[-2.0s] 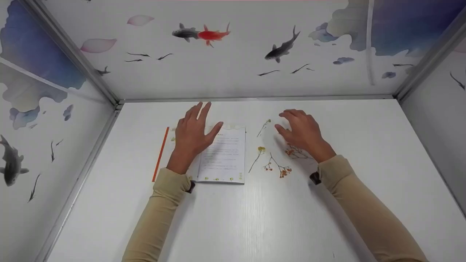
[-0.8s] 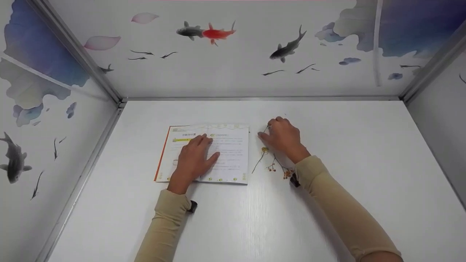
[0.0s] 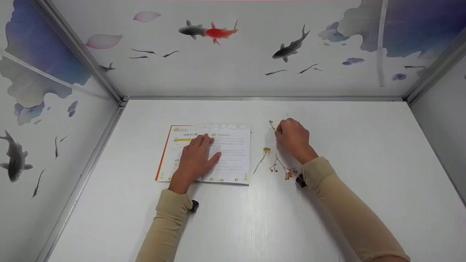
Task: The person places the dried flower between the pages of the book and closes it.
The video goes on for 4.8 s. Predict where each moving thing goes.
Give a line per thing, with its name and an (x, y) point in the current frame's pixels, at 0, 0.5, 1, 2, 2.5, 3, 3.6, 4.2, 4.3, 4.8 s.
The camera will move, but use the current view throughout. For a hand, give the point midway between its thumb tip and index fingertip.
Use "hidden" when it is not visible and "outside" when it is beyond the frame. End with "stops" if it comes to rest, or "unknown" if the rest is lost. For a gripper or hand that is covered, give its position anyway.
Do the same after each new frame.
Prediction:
thin dried sprig with small bud: (273, 127) (272, 131) (267, 129) (226, 144) (220, 148) stops
left hand: (220, 147) (220, 147) (220, 147) (223, 149) (222, 149) (222, 148) (223, 149) (247, 165) (247, 165) (252, 158)
right hand: (281, 133) (288, 134) (284, 133) (247, 145) (238, 146) (244, 136) (249, 137) stops

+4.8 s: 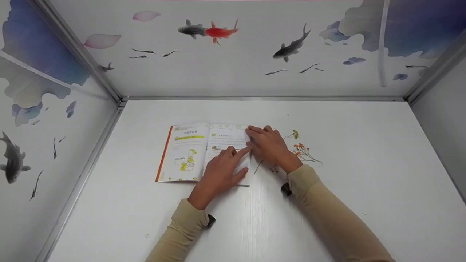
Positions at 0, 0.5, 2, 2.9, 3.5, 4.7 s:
left hand: (252, 159) (251, 159) (178, 147) (206, 149) (217, 151) (218, 150)
right hand: (250, 137) (255, 133) (249, 138) (249, 138) (254, 136) (294, 138)

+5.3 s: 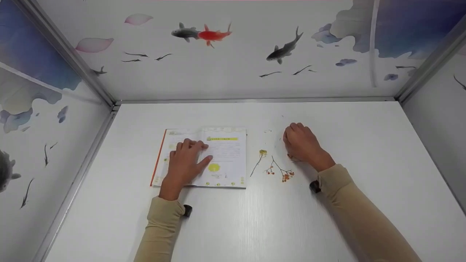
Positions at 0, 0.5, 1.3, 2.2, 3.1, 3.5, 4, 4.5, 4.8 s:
short yellow-green dried flower: hidden hidden (283, 140) (284, 141) hidden hidden hidden hidden (234, 152)
right hand: (290, 137) (281, 136) (289, 142) (291, 141) (288, 138) (268, 141) (243, 148) (235, 148) (240, 141)

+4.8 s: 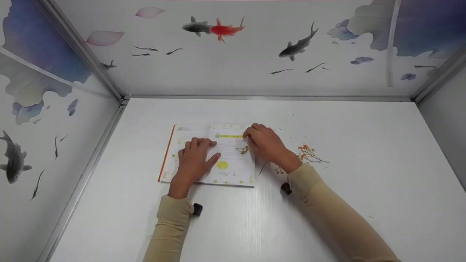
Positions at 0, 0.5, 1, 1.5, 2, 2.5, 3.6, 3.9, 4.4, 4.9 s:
short yellow-green dried flower: (242, 150) (242, 150) (242, 150) (242, 150) (242, 150) (243, 150) (221, 142) hidden hidden hidden
left hand: (222, 150) (222, 150) (229, 153) (255, 170) (257, 166) (254, 165) (235, 156) (219, 150) (184, 149) (186, 159)
right hand: (249, 139) (255, 137) (255, 138) (255, 138) (256, 138) (259, 135) (255, 138) stops

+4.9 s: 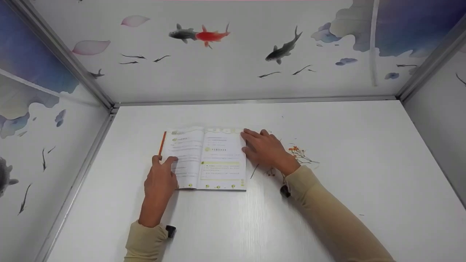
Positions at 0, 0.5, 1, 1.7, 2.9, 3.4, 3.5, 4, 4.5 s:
long-stemmed yellow dried flower: (254, 171) (254, 171) (254, 171) (254, 171) (254, 163) (254, 165) (253, 165) (253, 160) (245, 153)
left hand: (178, 166) (202, 157) (206, 155) (210, 157) stops
right hand: (246, 142) (245, 142) (245, 142) (256, 147) (265, 159) (264, 162) (264, 162) (266, 158) (256, 151)

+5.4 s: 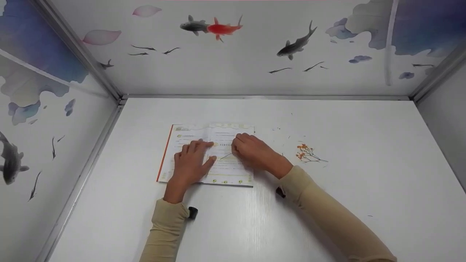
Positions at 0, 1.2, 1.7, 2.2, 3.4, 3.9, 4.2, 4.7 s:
long-stemmed yellow dried flower: (229, 155) (240, 150) (240, 150) (240, 150) (231, 141) (213, 137) hidden hidden
left hand: (218, 151) (218, 151) (248, 168) (253, 169) (245, 160) (228, 149) (211, 142) (187, 143)
right hand: (239, 151) (254, 138) unknown

